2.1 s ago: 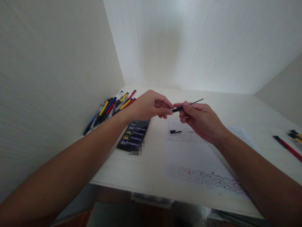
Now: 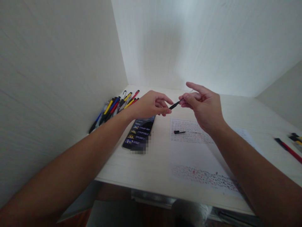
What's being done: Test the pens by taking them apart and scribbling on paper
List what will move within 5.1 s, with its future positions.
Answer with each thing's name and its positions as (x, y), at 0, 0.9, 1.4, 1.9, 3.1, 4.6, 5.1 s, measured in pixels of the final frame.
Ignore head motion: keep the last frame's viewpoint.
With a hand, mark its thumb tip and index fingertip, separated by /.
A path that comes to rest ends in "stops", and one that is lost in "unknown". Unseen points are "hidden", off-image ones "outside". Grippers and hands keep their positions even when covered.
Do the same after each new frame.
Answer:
black pen grip section: (174, 106) (169, 96) (166, 94) (165, 93) (164, 92) (183, 105) (174, 105)
thin ink refill: (181, 101) (174, 86) (170, 84) (169, 83) (168, 82) (189, 94) (183, 93)
red pen barrel: hidden (216, 130) (216, 130) (216, 130) (216, 130) (206, 114) (206, 116)
left hand: (172, 113)/(173, 106) (170, 106)/(169, 100) (168, 102)/(167, 94) (167, 101)/(166, 93) (167, 101)/(165, 95) (186, 112)/(186, 109) (188, 108)/(180, 112)
right hand: (183, 94)/(185, 83) (202, 128)/(199, 128) (198, 131)/(193, 134) (200, 126)/(192, 126) (223, 110)/(221, 116) (192, 118)/(191, 120) (189, 120)/(191, 123)

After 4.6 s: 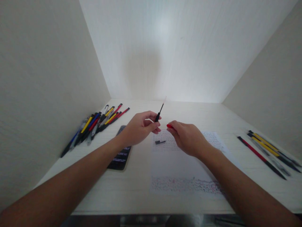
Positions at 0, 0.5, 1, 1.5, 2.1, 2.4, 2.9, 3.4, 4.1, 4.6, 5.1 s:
black pen grip section: (158, 117) (150, 118) hidden hidden hidden hidden hidden hidden hidden hidden (164, 139)
thin ink refill: (162, 107) (156, 107) (162, 113) (167, 128) (166, 128) (167, 126) (167, 126) (166, 125) (167, 123) (171, 127) (172, 132)
red pen barrel: (170, 127) (169, 129) (186, 122) (186, 121) (184, 120) (182, 118) (180, 118) (181, 118) (168, 129) (170, 134) (171, 134)
left hand: (161, 124)/(161, 121) (162, 120)/(155, 124) (161, 118)/(158, 130) (167, 131)/(158, 141) (166, 130)/(159, 140) (166, 129)/(159, 140) (166, 128)/(159, 140) (166, 128)/(159, 140) (169, 133)/(169, 128) (174, 139)/(170, 138) (178, 140)/(175, 142)
right hand: (168, 128)/(169, 130) (166, 130)/(169, 132) (182, 114)/(192, 123) (182, 115)/(191, 123) (181, 113)/(186, 122) (184, 112)/(188, 120) (184, 111)/(188, 119) (184, 112)/(189, 119) (172, 121)/(174, 126) (175, 125)/(174, 123) (178, 123)/(178, 117)

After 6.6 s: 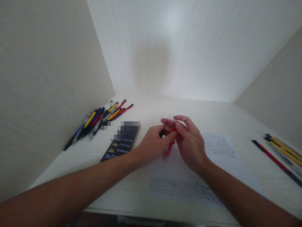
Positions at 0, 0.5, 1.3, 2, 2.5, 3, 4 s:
black pen grip section: (161, 133) (159, 129) (155, 126) (160, 132) (161, 133) (160, 131) hidden
thin ink refill: (166, 124) (163, 120) (157, 118) (165, 124) (166, 125) (165, 122) (163, 119)
red pen barrel: (171, 143) (169, 139) (166, 132) (169, 140) (169, 140) (169, 138) (180, 122)
left hand: (180, 132)/(175, 140) (177, 127)/(174, 135) (172, 122)/(170, 128) (176, 133)/(172, 136) (175, 134)/(173, 136) (176, 131)/(174, 133) (159, 120)/(157, 126)
right hand: (176, 122)/(176, 119) (172, 122)/(168, 116) (174, 123)/(173, 119) (174, 123)/(175, 122) (174, 124)/(172, 121) (174, 125)/(172, 119) (176, 124)/(172, 122)

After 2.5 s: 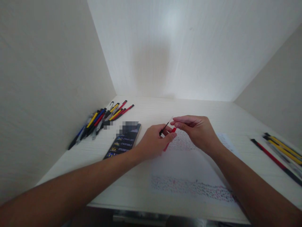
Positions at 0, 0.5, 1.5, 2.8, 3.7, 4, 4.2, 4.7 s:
black pen grip section: (161, 132) (161, 130) hidden (165, 120) (163, 119) (164, 120) (164, 121) (163, 118)
thin ink refill: (166, 125) (165, 122) (163, 119) (170, 121) hidden hidden hidden hidden
red pen barrel: (169, 139) (169, 137) (179, 122) (181, 124) (180, 125) (181, 124) (175, 122) (175, 125)
left hand: (175, 133)/(173, 136) (175, 130)/(174, 132) (159, 120)/(157, 126) (166, 118)/(166, 116) (157, 118)/(157, 120) (158, 117)/(151, 125) (160, 116)/(152, 129) (159, 118)/(158, 116)

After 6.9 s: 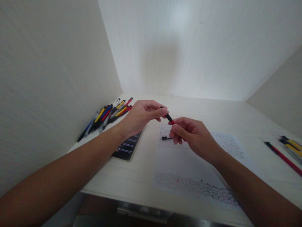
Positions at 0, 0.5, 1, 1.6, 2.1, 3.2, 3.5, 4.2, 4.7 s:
black pen grip section: (168, 117) (167, 117) (166, 116) (146, 96) (150, 101) (161, 112) (162, 113) (166, 118) (177, 106)
red pen barrel: (175, 125) (177, 132) (176, 132) (157, 110) (158, 117) (164, 126) (164, 127) (165, 130) (202, 104)
black pen clicker cap with clip: (166, 138) (166, 138) (166, 138) (166, 138) (165, 138) (167, 138) (167, 138) (167, 139) (238, 101)
left hand: (167, 112)/(166, 114) (166, 110)/(166, 116) (166, 108)/(165, 115) (148, 89)/(144, 92) (153, 94)/(150, 96) (165, 106)/(161, 107) (167, 107)/(163, 109) (170, 113)/(168, 114) (173, 110)/(170, 110)
right hand: (172, 126)/(169, 129) (174, 126)/(169, 139) (172, 127)/(175, 143) (168, 138)/(164, 136) (168, 138)/(168, 139) (169, 138)/(168, 135) (169, 138)/(168, 135) (169, 138)/(167, 139) (208, 97)/(195, 107)

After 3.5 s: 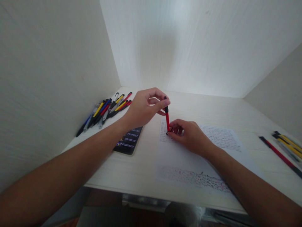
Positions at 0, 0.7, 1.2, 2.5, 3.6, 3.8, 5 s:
black pen grip section: (167, 108) (170, 113) (183, 100) (204, 148) stops
red pen barrel: (168, 122) (169, 125) (209, 99) (228, 151) stops
black pen clicker cap with clip: (168, 133) (169, 134) (246, 97) (262, 154) stops
left hand: (172, 102)/(168, 104) (175, 108)/(172, 109) (179, 105)/(175, 105) (183, 184)/(183, 142) stops
right hand: (171, 133)/(169, 130) (170, 133)/(169, 134) (216, 92)/(200, 102) (207, 148)/(207, 154) stops

